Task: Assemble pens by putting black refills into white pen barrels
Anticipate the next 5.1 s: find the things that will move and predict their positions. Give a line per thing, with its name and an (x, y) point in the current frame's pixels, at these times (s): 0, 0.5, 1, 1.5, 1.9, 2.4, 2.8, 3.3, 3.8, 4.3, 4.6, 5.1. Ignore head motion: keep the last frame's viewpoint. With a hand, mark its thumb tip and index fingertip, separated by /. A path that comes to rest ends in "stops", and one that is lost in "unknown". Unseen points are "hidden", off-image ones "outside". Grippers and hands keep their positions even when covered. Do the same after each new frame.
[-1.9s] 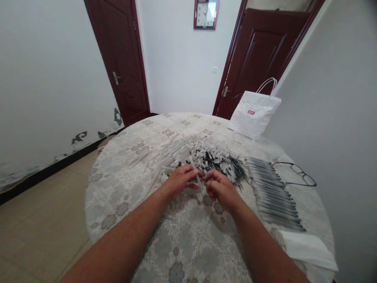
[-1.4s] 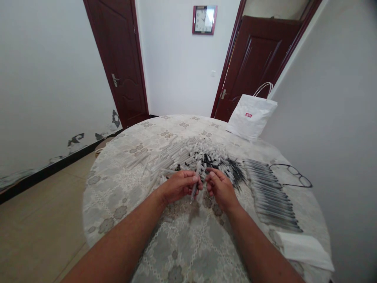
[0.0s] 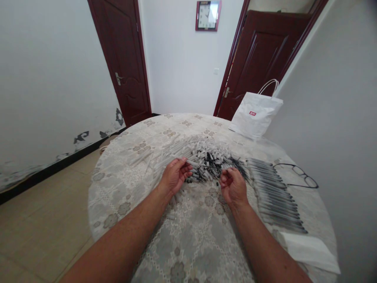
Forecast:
white pen barrel: (185, 163) (192, 164) (191, 166) (188, 165) (191, 167) (195, 167) stops
left hand: (187, 159)/(185, 162) (191, 162)/(190, 163) (195, 165)/(194, 167) (194, 163)/(193, 166) (194, 163)/(194, 166) (197, 166)/(197, 166) (198, 166)/(198, 168) (200, 167)/(199, 168) stops
right hand: (228, 170)/(230, 171) (218, 173)/(217, 173) (222, 173)/(222, 175) (217, 184)/(218, 186) (211, 176)/(210, 173) (211, 174)/(212, 172) (211, 175)/(212, 172) (216, 173)/(212, 175) (217, 175)/(212, 180) (216, 174)/(212, 182) (214, 177)/(212, 179) (213, 177)/(212, 182)

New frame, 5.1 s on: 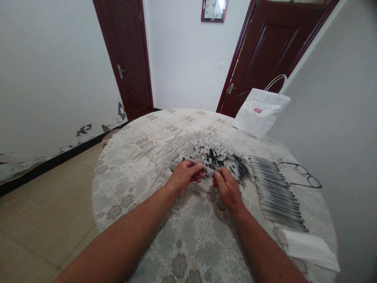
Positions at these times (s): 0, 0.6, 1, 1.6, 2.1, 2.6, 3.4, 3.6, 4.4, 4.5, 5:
white pen barrel: (200, 165) (202, 163) (204, 162) (219, 166) (217, 172) (219, 169) (217, 169) (216, 170) (205, 172) (204, 172) (215, 175)
left hand: (204, 165)/(203, 167) (205, 164)/(203, 165) (205, 164)/(202, 165) (198, 178)/(198, 177) (196, 180)/(197, 180) (201, 165)/(202, 165) (200, 163)/(200, 165) (201, 164)/(200, 166) (197, 157)/(198, 162) (197, 157)/(199, 162) (213, 175)/(212, 173)
right hand: (216, 173)/(214, 178) (217, 171)/(215, 178) (219, 168)/(215, 179) (229, 173)/(227, 172) (232, 176)/(229, 174) (237, 175)/(235, 173) (234, 176)/(232, 175) (232, 177)/(229, 176) (212, 187)/(206, 182) (211, 185)/(206, 185) (215, 185)/(211, 181)

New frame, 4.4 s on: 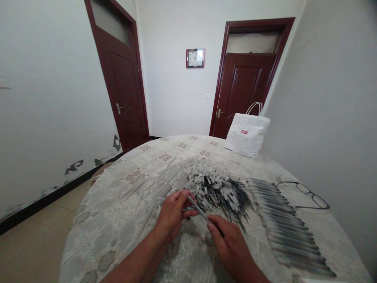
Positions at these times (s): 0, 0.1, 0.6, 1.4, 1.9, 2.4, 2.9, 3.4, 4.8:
white pen barrel: (199, 209) (198, 209) (208, 212) (297, 256) (293, 260) (301, 265) (310, 271) stops
white pen barrel: hidden hidden hidden hidden hidden hidden hidden (178, 199) (190, 196)
left hand: (190, 190)/(193, 196) (190, 191)/(193, 196) (208, 211)/(208, 208) (206, 209)/(203, 208) (197, 197)/(193, 195) (185, 189)/(184, 189) (183, 189)/(184, 188) (184, 191)/(185, 190) (195, 195)/(195, 197)
right hand: (210, 227)/(203, 221) (209, 224)/(204, 225) (213, 223)/(208, 218) (309, 258)/(305, 258) (307, 261)/(304, 261) (253, 223)/(249, 220) (198, 219)/(196, 217) (197, 220)/(199, 220) (231, 213)/(236, 214)

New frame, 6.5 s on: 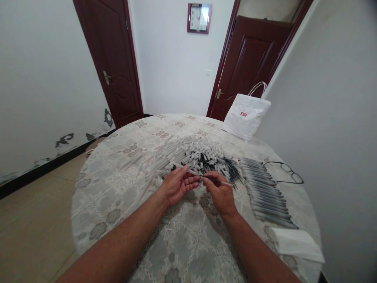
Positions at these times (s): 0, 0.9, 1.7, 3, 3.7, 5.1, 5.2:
white pen barrel: (187, 170) (192, 174) (180, 166) (188, 168) (189, 169) stops
black pen refill: (216, 181) (202, 178) hidden hidden hidden hidden hidden
left hand: (189, 168)/(189, 170) (201, 176)/(200, 177) (183, 161)/(182, 165) (191, 167)/(190, 168) (193, 168)/(191, 169) (196, 171)/(193, 172) (196, 171)/(193, 173)
right hand: (205, 179)/(205, 176) (209, 179)/(202, 171) (188, 191)/(186, 192) (204, 179)/(204, 176) (205, 181)/(203, 177) (206, 180)/(203, 185) (207, 179)/(203, 188)

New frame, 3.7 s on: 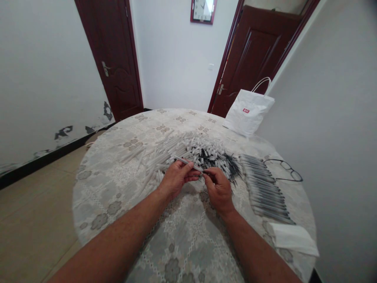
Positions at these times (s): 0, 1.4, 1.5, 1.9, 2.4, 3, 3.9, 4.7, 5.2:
white pen barrel: (190, 164) (191, 166) (191, 166) (191, 166) (192, 167) (190, 167) (196, 172) (213, 163) (213, 163)
left hand: (194, 163)/(192, 164) (197, 166)/(194, 167) (197, 166)/(194, 168) (197, 166)/(195, 168) (198, 167)/(195, 168) (197, 167)/(195, 169) (196, 166)/(193, 167) (190, 175)/(193, 173) (188, 180)/(191, 179)
right hand: (206, 176)/(204, 172) (207, 175)/(204, 180) (208, 174)/(204, 183) (206, 175)/(204, 183) (206, 175)/(204, 184) (205, 176)/(204, 185) (202, 180)/(198, 177) (217, 170)/(215, 167) (216, 170)/(214, 167)

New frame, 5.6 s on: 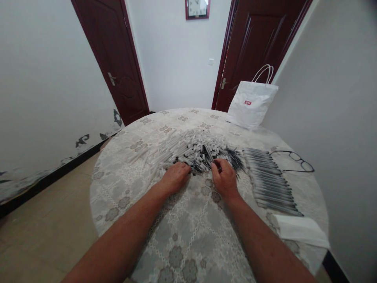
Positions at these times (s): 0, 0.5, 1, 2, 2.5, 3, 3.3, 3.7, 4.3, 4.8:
white pen barrel: (210, 156) (205, 158) (196, 161) (191, 164) (195, 164) (215, 171) (268, 185) (272, 207) (274, 210) (277, 213)
left hand: (187, 176)/(190, 175) (189, 161)/(190, 160) (184, 155)/(187, 152) (185, 155)/(185, 156) (191, 160)/(190, 160) (199, 167)/(197, 168) (198, 166)/(196, 170) (198, 168)/(196, 170) (193, 162)/(192, 164) (185, 157)/(184, 157)
right hand: (214, 165)/(213, 162) (214, 166)/(210, 164) (209, 170)/(205, 167) (202, 173)/(199, 171) (203, 172)/(200, 169) (222, 176)/(218, 177) (269, 186)/(263, 185) (283, 203)/(277, 201) (261, 191)/(257, 190) (211, 170)/(211, 169)

